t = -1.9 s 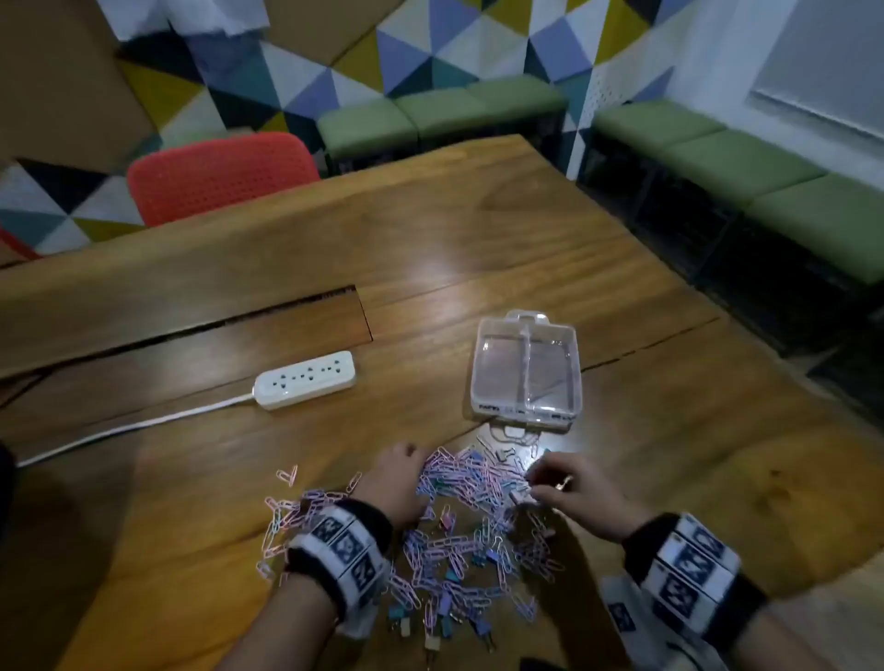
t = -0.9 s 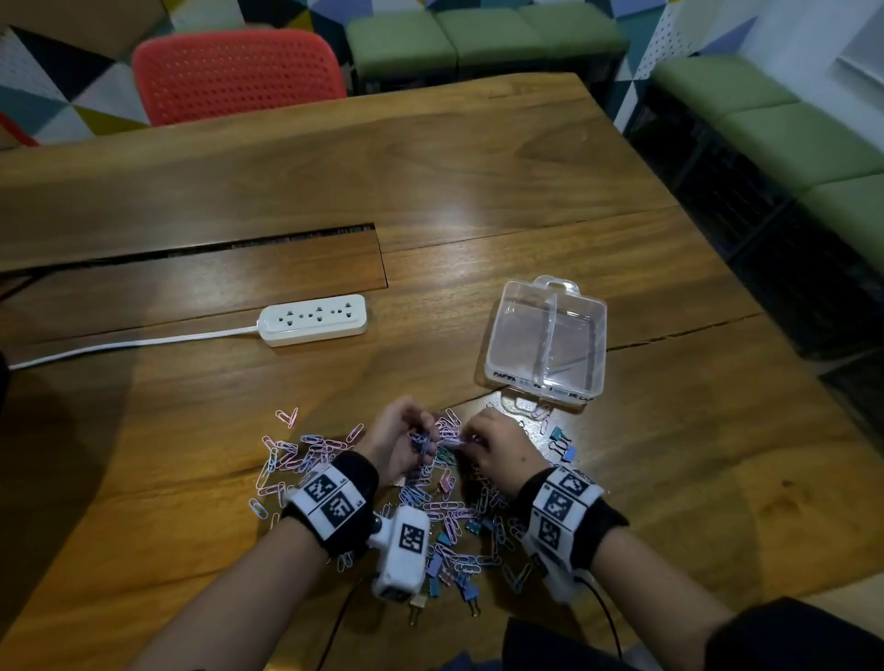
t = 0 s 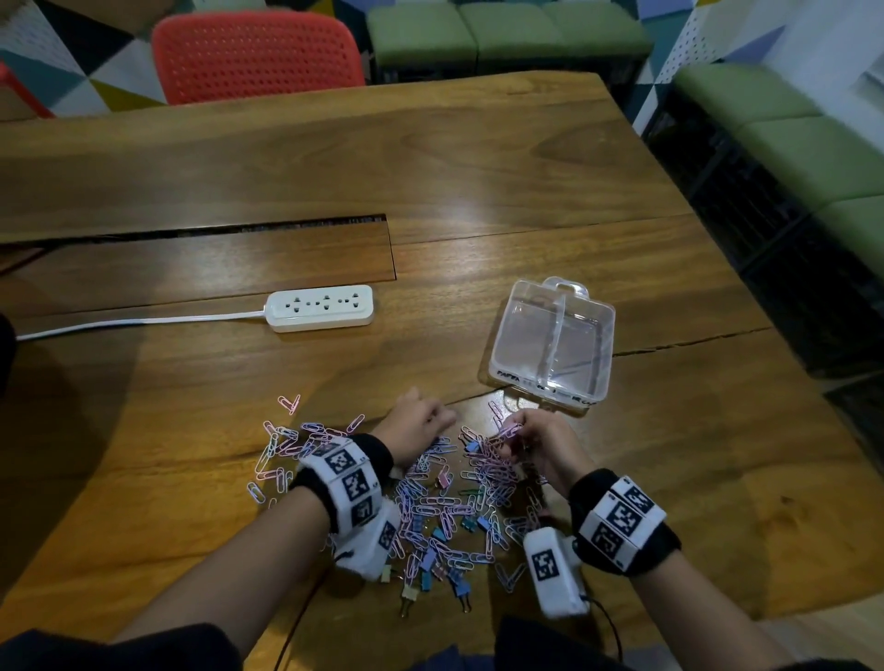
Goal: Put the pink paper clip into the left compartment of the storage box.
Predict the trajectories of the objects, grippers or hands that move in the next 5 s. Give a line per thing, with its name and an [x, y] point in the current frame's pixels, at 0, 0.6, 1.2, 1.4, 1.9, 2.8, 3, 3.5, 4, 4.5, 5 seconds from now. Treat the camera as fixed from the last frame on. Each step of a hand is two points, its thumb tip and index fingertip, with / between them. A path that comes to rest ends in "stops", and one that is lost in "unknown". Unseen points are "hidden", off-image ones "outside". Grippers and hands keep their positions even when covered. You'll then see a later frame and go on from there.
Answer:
bunch of pink and blue paper clips: hidden hidden hidden hidden [476, 391] [511, 348] [521, 350] stops
left hand: [455, 407]/[445, 423] [430, 406]/[438, 416] [450, 447]/[427, 440] [454, 439]/[432, 449] [495, 377]/[501, 378] [507, 370]/[517, 366] [488, 434]/[518, 404] [483, 429]/[482, 427] [513, 427]/[514, 436] [528, 495]/[507, 446] [517, 426]/[516, 444]
right hand: [521, 432]/[506, 431] [499, 449]/[488, 449] [466, 457]/[487, 446] [469, 460]/[482, 460] [521, 443]/[530, 448] [525, 323]/[516, 334] [549, 367]/[538, 364] [533, 439]/[530, 410] [555, 431]/[545, 425] [595, 464]/[588, 474] [547, 476]/[547, 466]

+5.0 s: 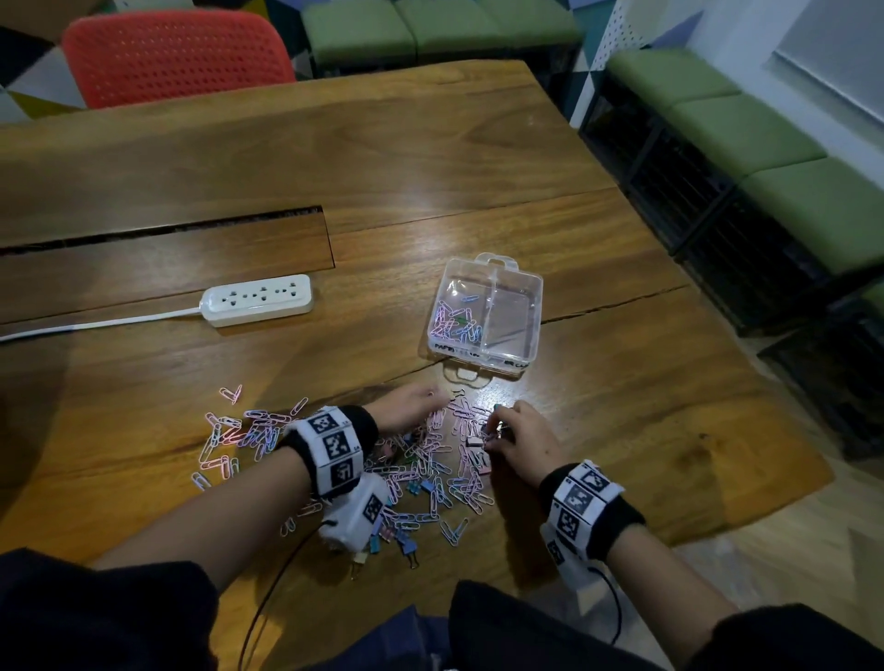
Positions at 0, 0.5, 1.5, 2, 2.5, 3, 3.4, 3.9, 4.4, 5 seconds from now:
bunch of pink and blue paper clips: hidden hidden [433, 391] hidden hidden hidden [417, 407] hidden hidden [386, 414]
left hand: [450, 391]/[453, 409] [468, 389]/[452, 400] [442, 383]/[443, 385] [497, 433]/[467, 427] [490, 429]/[480, 400] [477, 412]/[450, 417] [419, 406]/[428, 400] [453, 460]/[429, 412] [434, 427]/[421, 429] [397, 402]/[398, 401]
right hand: [486, 437]/[486, 428] [506, 427]/[518, 425] [501, 420]/[517, 419] [501, 451]/[512, 446] [526, 425]/[508, 420] [485, 434]/[486, 421] [490, 443]/[493, 442] [499, 399]/[492, 405] [458, 442]/[474, 435] [433, 414]/[440, 409]

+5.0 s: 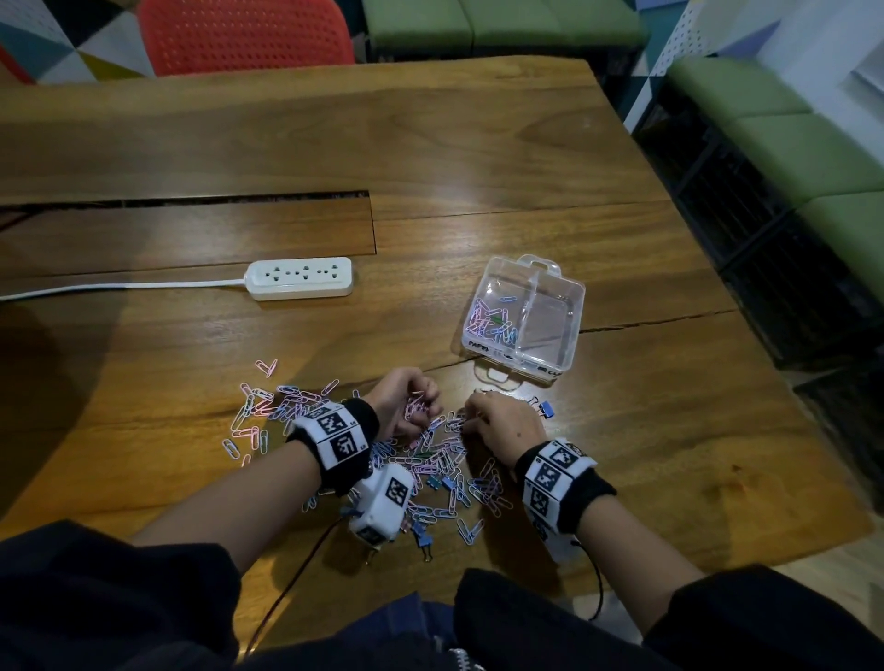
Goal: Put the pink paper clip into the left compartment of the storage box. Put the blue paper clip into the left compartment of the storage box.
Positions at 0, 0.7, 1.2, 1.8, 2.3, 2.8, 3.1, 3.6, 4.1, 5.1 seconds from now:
bunch of pink and blue paper clips: [417, 407] hidden hidden [474, 316] [497, 320] stops
small bunch of paper clips: hidden [530, 413] [520, 366] [510, 316] hidden hidden hidden hidden hidden hidden
left hand: [428, 395]/[430, 395] [477, 445]/[438, 411] [456, 379]/[448, 403] [482, 300]/[487, 306] [507, 315]/[513, 313] [483, 428]/[499, 413] [474, 427]/[476, 423] [479, 411]/[481, 414] [492, 469]/[486, 449] [476, 471]/[469, 451]
right hand: [461, 412]/[467, 407] [502, 417]/[509, 411] [497, 383]/[497, 392] [514, 299]/[502, 308] [499, 445]/[508, 426] [531, 444]/[530, 436] [530, 442]/[531, 435] [537, 449]/[528, 432] [552, 453]/[538, 425] [497, 503]/[517, 480]

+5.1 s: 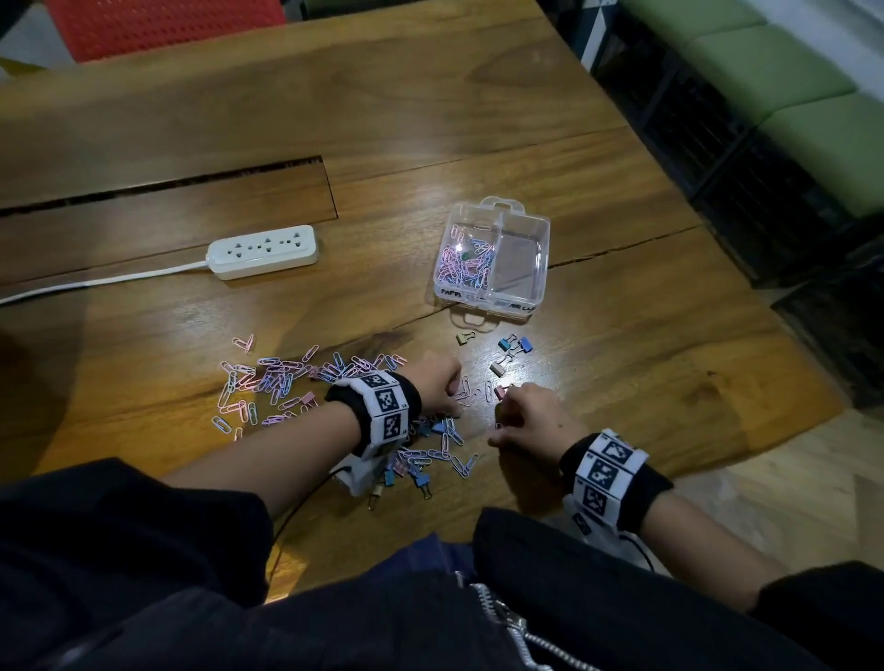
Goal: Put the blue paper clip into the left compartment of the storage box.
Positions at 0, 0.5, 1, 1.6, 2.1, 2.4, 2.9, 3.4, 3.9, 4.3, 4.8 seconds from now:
bunch of pink and blue paper clips: hidden hidden hidden hidden [394, 374] [392, 376] [384, 373] [375, 371] [367, 368] [403, 306] [461, 249]
small bunch of pink paper clips: hidden hidden hidden [467, 387] [463, 382] [468, 379] [457, 374] [446, 370] [435, 365] [474, 248] hidden
left hand: [464, 411]/[453, 392] [450, 363]/[440, 376] [448, 365]/[436, 377] [433, 399]/[429, 394] [399, 358]/[399, 362] [415, 372]/[417, 371] [409, 426]/[387, 390] [397, 397]/[383, 391] [385, 349]/[374, 358] [417, 271]/[421, 282] [466, 227]/[474, 226]
right hand: [486, 436]/[504, 413] [506, 406]/[501, 401] [512, 394]/[496, 399] [475, 390]/[491, 383] [464, 380]/[472, 385] [477, 370]/[459, 367] [404, 415]/[420, 386] [410, 411]/[418, 397] [430, 370]/[431, 372] [473, 238]/[471, 250] [482, 342]/[476, 340]

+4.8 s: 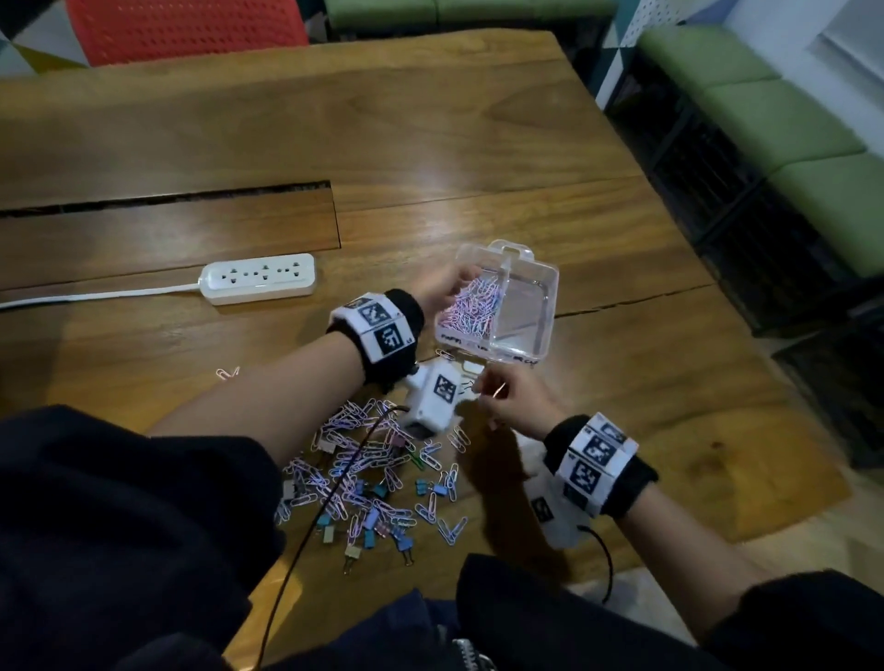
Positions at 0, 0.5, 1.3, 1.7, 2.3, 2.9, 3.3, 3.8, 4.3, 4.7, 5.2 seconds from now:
left hand: [472, 275]/[480, 276] [433, 376]/[457, 355] [430, 453]/[439, 445] [432, 456]/[443, 439] [431, 411]/[438, 410] [422, 405]/[408, 416] [454, 478]/[426, 486] [435, 521]/[440, 493] [413, 429]/[399, 449] [418, 492]/[392, 495] [410, 480]/[399, 471]
right hand: [480, 395]/[473, 393] [453, 436]/[448, 427] [468, 447]/[458, 440] [478, 435]/[468, 422] [444, 490]/[449, 465] [467, 460]/[459, 455] [461, 465]/[484, 491] [453, 504]/[463, 491] [453, 482]/[457, 480] [451, 465]/[440, 455] [418, 486]/[412, 500]

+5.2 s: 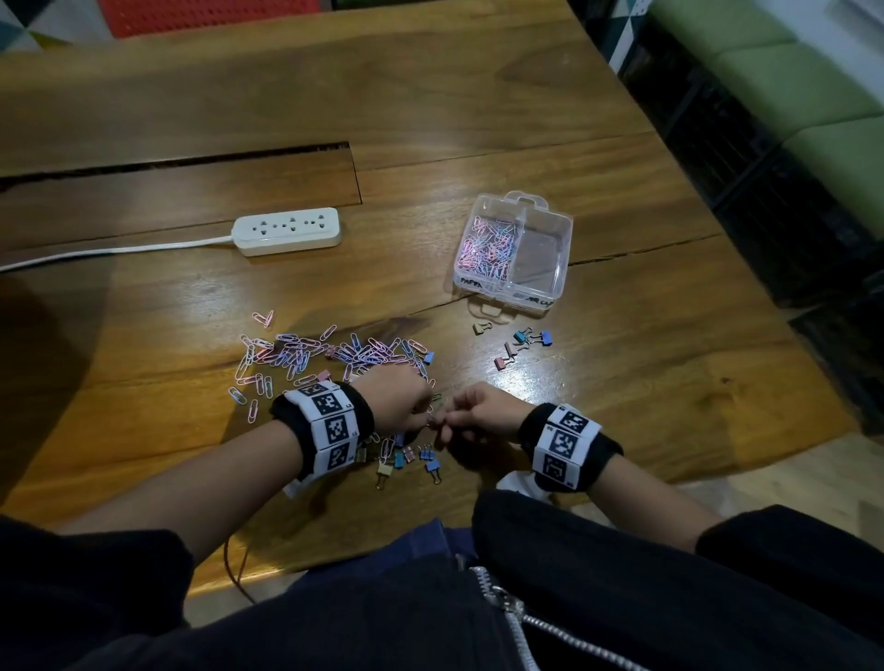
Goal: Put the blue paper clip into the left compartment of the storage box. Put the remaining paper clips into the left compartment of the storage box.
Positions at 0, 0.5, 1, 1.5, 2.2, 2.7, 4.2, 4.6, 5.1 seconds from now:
bunch of pink and blue paper clips: hidden hidden [363, 363] [355, 367] [342, 372] [351, 377] [492, 235] [485, 244] [485, 244]
left hand: [437, 408]/[426, 403] [409, 366]/[402, 376] [391, 331]/[377, 350] [396, 387]/[384, 383] [361, 356]/[350, 348] [373, 402]/[353, 390] [503, 217]/[510, 220] [407, 341]/[417, 323] [411, 377]/[411, 369]
right hand: [445, 413]/[440, 422] [443, 384]/[447, 385] [426, 394]/[423, 384] [442, 377]/[441, 373] [394, 358]/[393, 380] [385, 386]/[394, 378] [516, 272]/[508, 267] [449, 375]/[464, 361] [444, 395]/[438, 375]

